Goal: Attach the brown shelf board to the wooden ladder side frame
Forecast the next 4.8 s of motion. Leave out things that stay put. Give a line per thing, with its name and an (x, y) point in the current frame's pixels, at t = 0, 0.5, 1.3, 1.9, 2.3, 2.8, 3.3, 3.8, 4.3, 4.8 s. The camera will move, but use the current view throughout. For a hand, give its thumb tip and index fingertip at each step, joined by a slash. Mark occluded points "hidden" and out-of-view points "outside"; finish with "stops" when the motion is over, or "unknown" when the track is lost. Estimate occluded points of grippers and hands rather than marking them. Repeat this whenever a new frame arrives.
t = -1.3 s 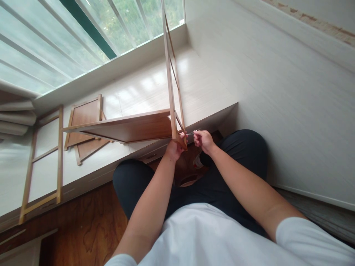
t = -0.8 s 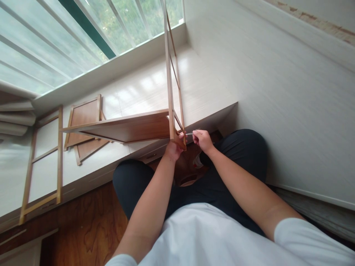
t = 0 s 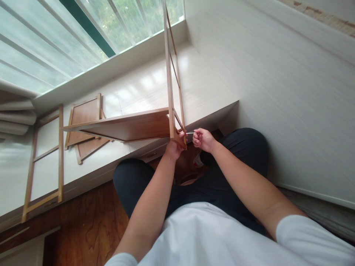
right hand: (194, 130)/(198, 136) (194, 128)/(196, 137) (194, 131)/(194, 137) (193, 130)/(194, 136) (194, 132)/(191, 133) (193, 134)/(190, 132) (192, 130)/(190, 136) (193, 130)/(190, 135) (195, 126)/(193, 132) (192, 130)/(190, 134)

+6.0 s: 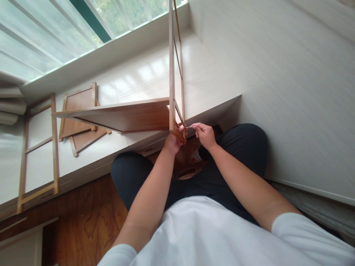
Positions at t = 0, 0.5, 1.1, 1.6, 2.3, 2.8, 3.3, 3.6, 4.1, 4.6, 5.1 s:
right hand: (193, 125)/(190, 127) (192, 125)/(190, 131) (193, 125)/(196, 132) (193, 124)/(195, 133) (193, 127)/(190, 131) (194, 126)/(189, 127) stops

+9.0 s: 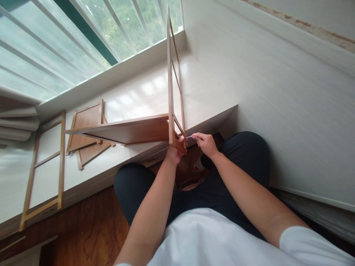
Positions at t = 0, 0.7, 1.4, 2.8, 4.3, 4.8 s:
wooden ladder side frame: (175, 78) (175, 78) (175, 78) (174, 78) (176, 88) (176, 90)
right hand: (193, 137)/(190, 137) (192, 136)/(190, 139) (192, 134)/(196, 142) (193, 136)/(193, 143) stops

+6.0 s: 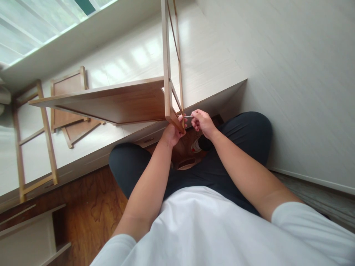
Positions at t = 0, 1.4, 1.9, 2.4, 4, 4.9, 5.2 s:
left hand: (184, 116)/(185, 116) (184, 145)/(184, 148) (186, 147)/(185, 150) (185, 146)/(185, 149) stops
right hand: (191, 111)/(193, 117) (189, 115)/(192, 123) (189, 117)/(187, 118) (191, 113)/(188, 113) (189, 116)/(184, 113) (189, 113)/(194, 116) (189, 114)/(192, 116)

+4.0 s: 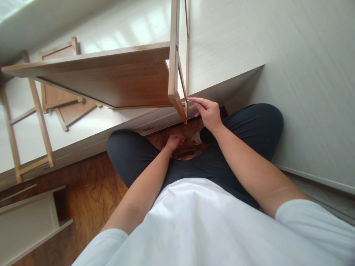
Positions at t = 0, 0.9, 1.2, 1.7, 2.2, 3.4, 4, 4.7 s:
right hand: (194, 102)/(188, 99) (194, 100)/(199, 104) (194, 101)/(197, 103) (194, 102)/(196, 104) (193, 103)/(196, 104) (195, 102)/(190, 103) stops

